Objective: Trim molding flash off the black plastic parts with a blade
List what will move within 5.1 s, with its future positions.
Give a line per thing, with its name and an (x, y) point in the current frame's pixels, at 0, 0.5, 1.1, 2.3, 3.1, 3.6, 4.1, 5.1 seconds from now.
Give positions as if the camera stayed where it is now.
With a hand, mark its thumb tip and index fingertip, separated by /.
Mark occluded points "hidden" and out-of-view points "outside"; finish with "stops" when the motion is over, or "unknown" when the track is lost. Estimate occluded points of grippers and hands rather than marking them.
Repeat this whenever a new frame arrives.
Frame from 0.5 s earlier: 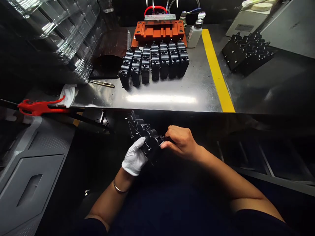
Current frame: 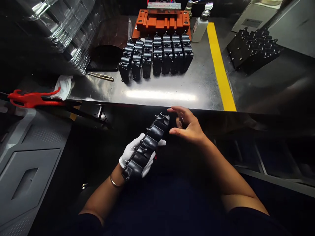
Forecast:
black plastic molded part: (147, 146) (150, 122) (146, 136) (142, 135) (146, 142) (147, 143) (143, 139) (147, 134)
thin metal trimming blade: (181, 121) (186, 126) (175, 138) (165, 140) (167, 130) (172, 131) (174, 154) (163, 131)
left hand: (143, 133)/(165, 143) (142, 142)/(141, 131) (144, 133)/(146, 134) (144, 137)/(144, 135) (140, 136)/(145, 129) (143, 136)/(148, 130) (135, 134)/(139, 127) (140, 131)/(144, 122)
right hand: (168, 132)/(169, 112) (169, 126)/(172, 117) (162, 139)/(164, 143) (155, 148)/(169, 145) (167, 132)/(167, 136) (164, 134)/(171, 137) (172, 149)/(179, 156) (162, 132)/(156, 134)

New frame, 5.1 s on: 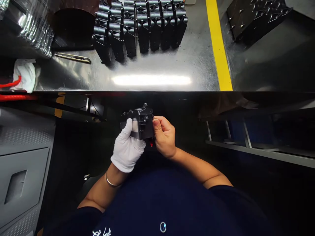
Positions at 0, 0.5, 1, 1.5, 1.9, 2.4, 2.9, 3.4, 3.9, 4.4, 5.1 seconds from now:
black plastic molded part: (139, 124) (136, 127) (132, 126) (132, 127) (131, 126) (127, 125) (121, 124) (112, 122) (111, 125) (124, 127) hidden
thin metal trimming blade: (155, 119) (158, 118) (157, 125) (157, 125) (157, 123) (164, 111) (155, 130) (156, 131) (155, 125) (159, 121) (165, 131)
left hand: (131, 122)/(134, 111) (127, 124)/(127, 116) (128, 127)/(131, 114) (130, 127)/(132, 114) (130, 127)/(131, 114) (127, 130)/(122, 127) unknown
right hand: (153, 121)/(148, 123) (158, 122)/(153, 124) (156, 127)/(152, 129) (157, 128)/(153, 130) (156, 126)/(153, 129) (163, 112)/(158, 118) (155, 132)/(158, 142) (154, 130)/(164, 142) (154, 126)/(157, 136) (161, 125)/(158, 128) (157, 137)/(164, 141)

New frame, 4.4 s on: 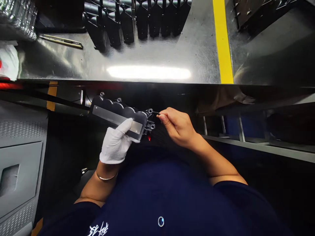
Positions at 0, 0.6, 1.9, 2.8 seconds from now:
black plastic molded part: (122, 119) hidden (142, 124) (147, 126)
thin metal trimming blade: (158, 113) (165, 123) (179, 120) (179, 129)
right hand: (160, 117)/(157, 121) (157, 129)/(163, 134) (157, 145)/(172, 132) (157, 145)/(149, 123)

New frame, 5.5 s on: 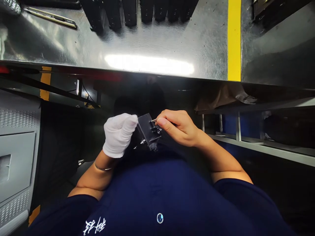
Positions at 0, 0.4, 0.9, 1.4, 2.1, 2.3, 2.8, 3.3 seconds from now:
black plastic molded part: (148, 131) (149, 133) (149, 133) (146, 120) (146, 119) (145, 123) (152, 137) (156, 143)
thin metal trimming blade: (155, 121) (156, 120) (155, 122) (171, 117) (174, 111) (162, 105) (168, 116) (168, 106)
left hand: (138, 116)/(134, 131) (137, 116)/(133, 131) (140, 116)/(131, 132) (132, 106)/(132, 122) (135, 116)/(134, 117) (134, 119)/(132, 119) (144, 122)/(142, 130) (149, 126)/(148, 134)
right hand: (159, 120)/(159, 129) (159, 120)/(157, 129) (158, 122)/(158, 130) (156, 129)/(158, 118) (168, 119)/(155, 113) (167, 105)/(160, 114) (155, 121)/(155, 119) (166, 109)/(161, 111)

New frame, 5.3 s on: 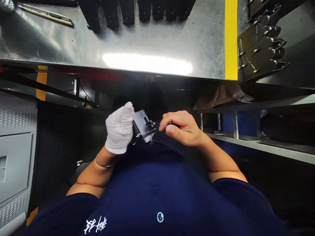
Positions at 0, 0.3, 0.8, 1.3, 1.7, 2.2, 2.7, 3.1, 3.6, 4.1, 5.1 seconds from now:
black plastic molded part: (144, 127) (143, 130) (146, 134) (143, 120) (140, 108) (135, 112) (148, 144) (147, 143) (148, 143) (145, 139) (143, 132)
thin metal trimming blade: (170, 123) (154, 124) (156, 129) (162, 126) (174, 108) (168, 118) (171, 126) (168, 128) (169, 137) (171, 129) (160, 124)
left hand: (130, 106)/(133, 123) (132, 110)/(132, 127) (138, 114)/(133, 132) unknown
right hand: (165, 127)/(162, 134) (158, 122)/(159, 131) (158, 128)/(160, 135) (161, 129)/(162, 134) (156, 112)/(156, 105) (154, 119)/(152, 112) (161, 167)/(171, 140) (158, 164)/(171, 142) (160, 161)/(178, 145) (153, 154)/(172, 140) (151, 141)/(163, 126)

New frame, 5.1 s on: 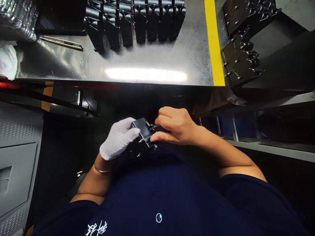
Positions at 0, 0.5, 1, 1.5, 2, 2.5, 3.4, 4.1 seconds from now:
black plastic molded part: (143, 135) (144, 133) (143, 136) (143, 135) (140, 125) (138, 94) (139, 132) (139, 134)
thin metal trimming blade: (157, 127) (164, 136) (155, 112) (153, 117) (175, 118) (186, 94) (160, 105) (166, 111)
left hand: (140, 129)/(139, 130) (139, 125)/(139, 128) (137, 114)/(138, 119) (139, 117)/(142, 124) (134, 110)/(138, 116) (134, 104)/(134, 102) (126, 120)/(132, 122) (127, 113)/(135, 120)
right hand: (150, 141)/(161, 129) (161, 147)/(168, 140) (157, 113)/(156, 117) (155, 118)/(157, 121) (167, 125)/(161, 125) (159, 97)/(155, 83) (166, 105)/(162, 113) (153, 113)/(160, 118)

